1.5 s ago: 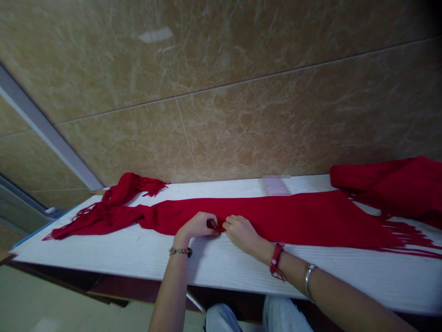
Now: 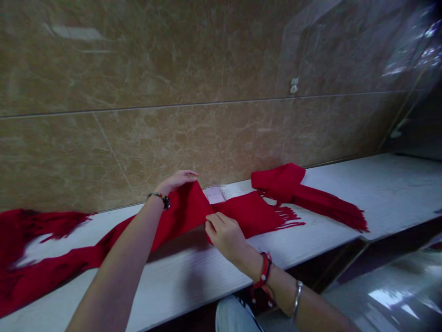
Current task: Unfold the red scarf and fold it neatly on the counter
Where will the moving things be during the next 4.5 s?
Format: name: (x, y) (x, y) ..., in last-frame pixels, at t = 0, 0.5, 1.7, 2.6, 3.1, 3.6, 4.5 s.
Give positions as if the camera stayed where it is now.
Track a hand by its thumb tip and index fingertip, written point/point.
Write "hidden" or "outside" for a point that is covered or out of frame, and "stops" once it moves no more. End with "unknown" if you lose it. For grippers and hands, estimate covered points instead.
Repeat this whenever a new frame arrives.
red fringed scarf: (193, 208) (237, 200) (240, 216) (216, 220) (215, 223) (205, 221) (204, 220)
left hand: (198, 180)/(198, 177) (244, 173)/(245, 171) (249, 202)/(248, 190) (189, 238)/(200, 224) (170, 246)/(185, 231) (235, 233)/(239, 220) (233, 228)/(230, 217)
right hand: (208, 222)/(206, 225) (274, 202)/(270, 207) (284, 211)/(274, 205) (286, 217)/(276, 211) (284, 211)/(275, 209) (261, 196)/(258, 187) (258, 194)/(254, 186)

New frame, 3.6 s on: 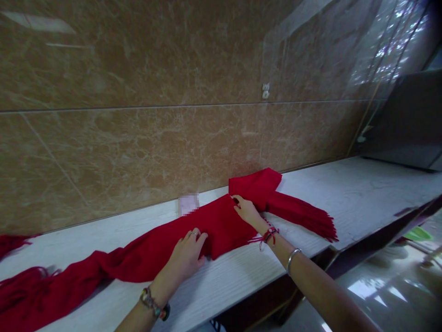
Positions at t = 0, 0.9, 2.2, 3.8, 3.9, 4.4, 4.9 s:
red fringed scarf: (169, 241) (168, 239) (179, 247) (146, 260) (145, 260) (145, 260) (141, 262)
left hand: (202, 253)/(208, 237) (200, 248)/(200, 233) (166, 236)/(164, 226) (12, 289)/(20, 287) (16, 287)/(22, 283) (30, 291)/(50, 277) (8, 310)/(41, 294)
right hand: (236, 206)/(233, 197) (232, 205)/(228, 196) (222, 214)/(222, 205) (153, 271)/(148, 275) (151, 278)/(147, 274) (159, 260)/(153, 264) (164, 269)/(145, 268)

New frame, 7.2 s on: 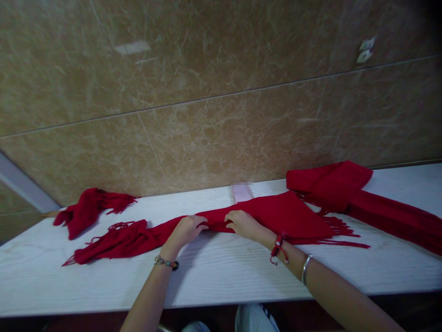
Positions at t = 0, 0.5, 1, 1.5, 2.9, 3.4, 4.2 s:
red fringed scarf: (216, 220) (212, 221) (208, 223) (201, 222) (199, 220) stops
left hand: (206, 226)/(209, 223) (202, 229)/(207, 224) (195, 223)/(200, 221) (190, 224)/(194, 222) (178, 223)/(186, 213) (183, 219)/(187, 218) (169, 208)/(175, 212)
right hand: (228, 225)/(225, 225) (221, 225)/(216, 219) (216, 229)/(213, 220) (209, 223)/(206, 225) (209, 220)/(207, 222) stops

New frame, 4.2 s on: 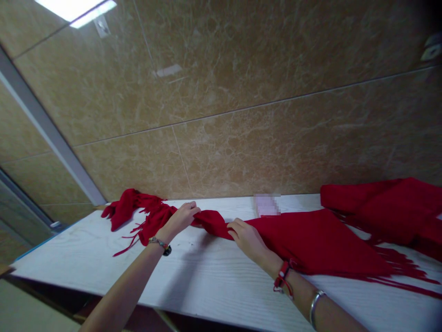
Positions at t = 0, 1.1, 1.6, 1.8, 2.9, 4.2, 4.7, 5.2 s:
red fringed scarf: (221, 227) (228, 221) (229, 219) (227, 221) (228, 242) (245, 245) (254, 243) (253, 245)
left hand: (193, 213)/(198, 217) (187, 215)/(190, 215) (182, 208)/(187, 208) (182, 211)/(186, 211) (172, 251)/(190, 248) (237, 237)/(234, 224) (237, 239)/(239, 226) (239, 246)/(242, 235)
right hand: (230, 231)/(226, 230) (253, 218)/(246, 216) (251, 219)/(245, 217) (248, 220)/(243, 218) (252, 273)/(236, 257) (256, 245)/(249, 229) (295, 239)/(289, 224) (274, 247)/(268, 235)

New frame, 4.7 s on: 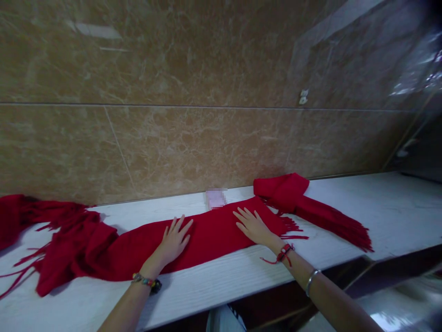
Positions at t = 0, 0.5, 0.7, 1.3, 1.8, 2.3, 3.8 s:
red fringed scarf: (206, 236) (205, 237) (193, 238) (186, 240) (185, 240) (185, 242) (190, 236)
left hand: (190, 236)/(192, 223) (192, 243)/(195, 231) (181, 262)/(186, 249) (158, 270)/(174, 259) (161, 259)/(172, 254) (161, 272)/(168, 272) (180, 253)/(189, 246)
right hand: (238, 224)/(233, 213) (223, 235)/(217, 225) (201, 258)/(200, 253) (196, 260)/(197, 261) (195, 250)/(196, 252) (199, 263)/(201, 267) (195, 261)/(191, 240)

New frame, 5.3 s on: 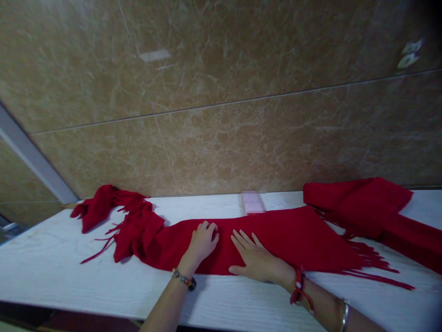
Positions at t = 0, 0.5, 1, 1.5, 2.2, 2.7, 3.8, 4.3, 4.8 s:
red fringed scarf: (225, 243) (225, 244) (222, 245) (222, 243) (222, 243) (216, 240) (217, 240) (217, 238) (216, 243)
left hand: (214, 232)/(215, 230) (213, 231)/(213, 221) (211, 230)/(207, 219) (215, 230)/(211, 220) (212, 230)/(206, 220) (200, 272)/(207, 261) (199, 264)/(205, 264) (198, 262)/(205, 261) (187, 273)/(204, 270)
right hand: (229, 270)/(232, 237) (230, 272)/(232, 238) (229, 261)/(231, 234) (228, 254)/(227, 232) (224, 263)/(223, 241) (224, 275)/(219, 269) (226, 269)/(225, 272) (223, 266)/(222, 267) (227, 277)/(224, 277)

